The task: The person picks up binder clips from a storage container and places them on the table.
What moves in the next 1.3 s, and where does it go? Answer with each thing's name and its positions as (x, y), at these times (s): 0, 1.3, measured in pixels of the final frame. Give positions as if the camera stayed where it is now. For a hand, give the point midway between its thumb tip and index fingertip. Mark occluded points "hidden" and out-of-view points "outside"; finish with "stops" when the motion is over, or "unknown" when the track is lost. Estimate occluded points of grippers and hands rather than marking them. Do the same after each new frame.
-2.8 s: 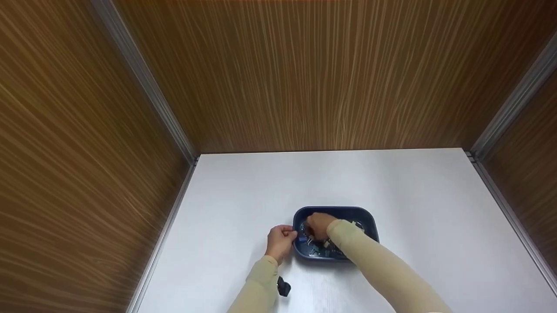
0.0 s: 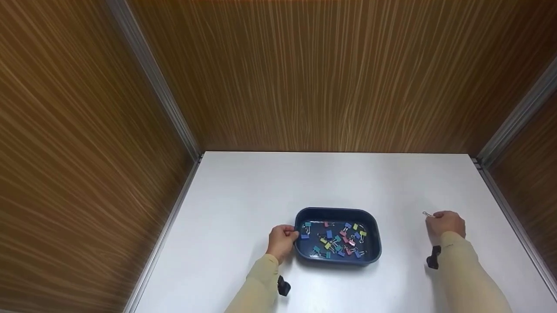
right hand: (435, 217) (432, 200)

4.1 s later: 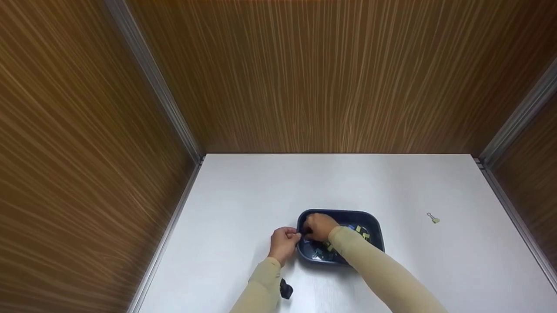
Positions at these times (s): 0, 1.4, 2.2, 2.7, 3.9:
right hand: (310, 233) (313, 239) (313, 228) (317, 221) unknown

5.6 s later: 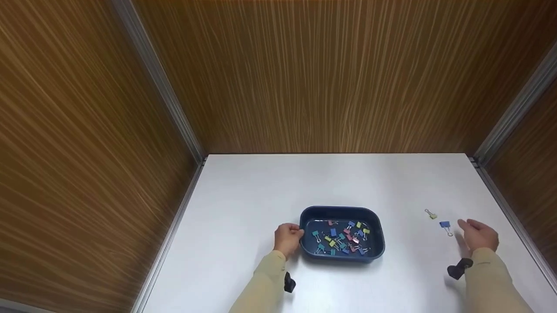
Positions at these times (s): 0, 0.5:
right hand: (468, 217) (443, 190)

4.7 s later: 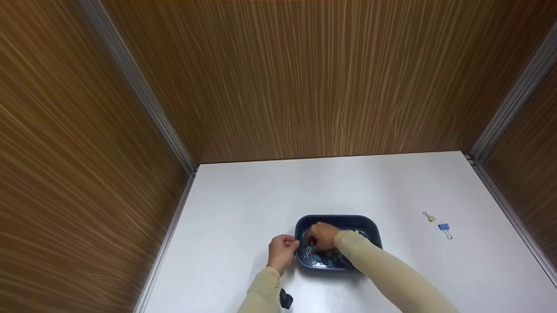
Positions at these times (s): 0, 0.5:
teal binder clip: (309, 249) (311, 235)

